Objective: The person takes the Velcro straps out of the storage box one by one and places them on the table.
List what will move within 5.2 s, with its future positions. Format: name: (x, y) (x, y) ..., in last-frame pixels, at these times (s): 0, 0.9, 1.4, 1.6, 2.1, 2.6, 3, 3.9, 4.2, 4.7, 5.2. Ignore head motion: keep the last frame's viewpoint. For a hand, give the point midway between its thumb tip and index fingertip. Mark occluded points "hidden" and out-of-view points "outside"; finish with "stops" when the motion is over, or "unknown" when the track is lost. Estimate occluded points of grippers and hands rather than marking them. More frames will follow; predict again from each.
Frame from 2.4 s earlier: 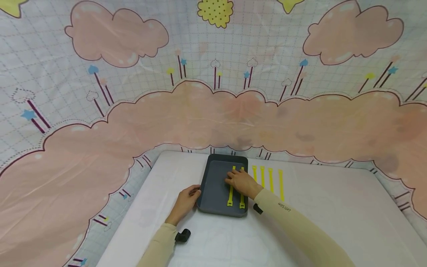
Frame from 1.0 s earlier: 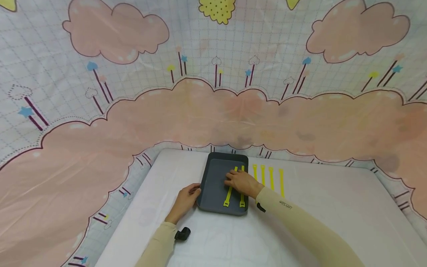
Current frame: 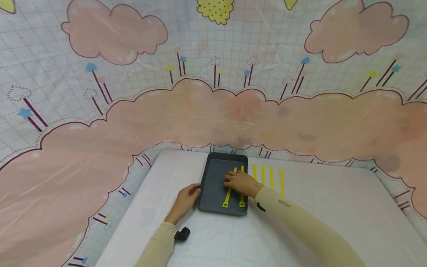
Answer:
yellow Velcro strap: (230, 188) (230, 188) (230, 188) (231, 188) (231, 189) (230, 189) (230, 187) (231, 188) (228, 187) (225, 183) (227, 177)

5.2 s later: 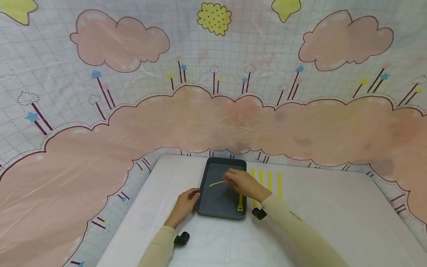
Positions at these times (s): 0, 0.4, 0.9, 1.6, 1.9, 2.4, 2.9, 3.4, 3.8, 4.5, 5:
yellow Velcro strap: (226, 181) (234, 177) (243, 179) (251, 180) (256, 181) (264, 183) (275, 185) (284, 187) (289, 188) stops
right hand: (221, 182) (227, 178) (235, 176) (245, 173) (251, 173) (260, 176) (270, 178) (281, 180) (285, 181) (287, 184) (286, 185)

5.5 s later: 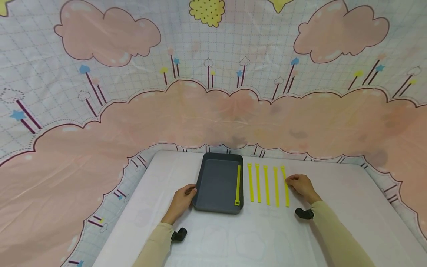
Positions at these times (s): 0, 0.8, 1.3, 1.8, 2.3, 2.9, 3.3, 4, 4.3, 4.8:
right hand: (282, 180) (284, 179) (282, 177) (277, 177) (264, 185) (249, 189) (240, 190) (230, 190) (227, 191) (227, 188)

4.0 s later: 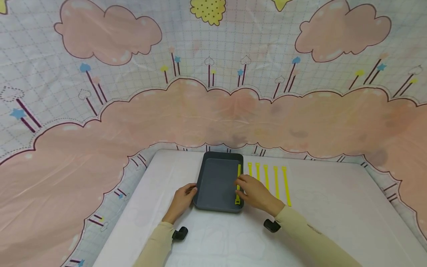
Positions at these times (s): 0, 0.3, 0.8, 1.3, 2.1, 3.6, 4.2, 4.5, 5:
yellow Velcro strap: (238, 185) (238, 185) (239, 185) (238, 185) (234, 183) (231, 185) (230, 181) (232, 181) (238, 177)
right hand: (230, 190) (228, 190) (227, 187) (227, 186) (227, 182) (224, 184) (223, 182) (225, 181) (230, 178)

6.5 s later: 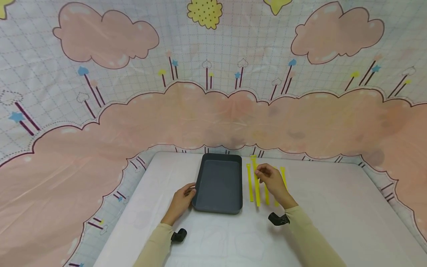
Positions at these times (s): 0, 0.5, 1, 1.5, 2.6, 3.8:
yellow Velcro strap: (256, 180) (269, 179) (281, 181) (290, 184) (297, 185) (296, 188)
right hand: (251, 171) (264, 170) (276, 173) (286, 175) (292, 176) (290, 179)

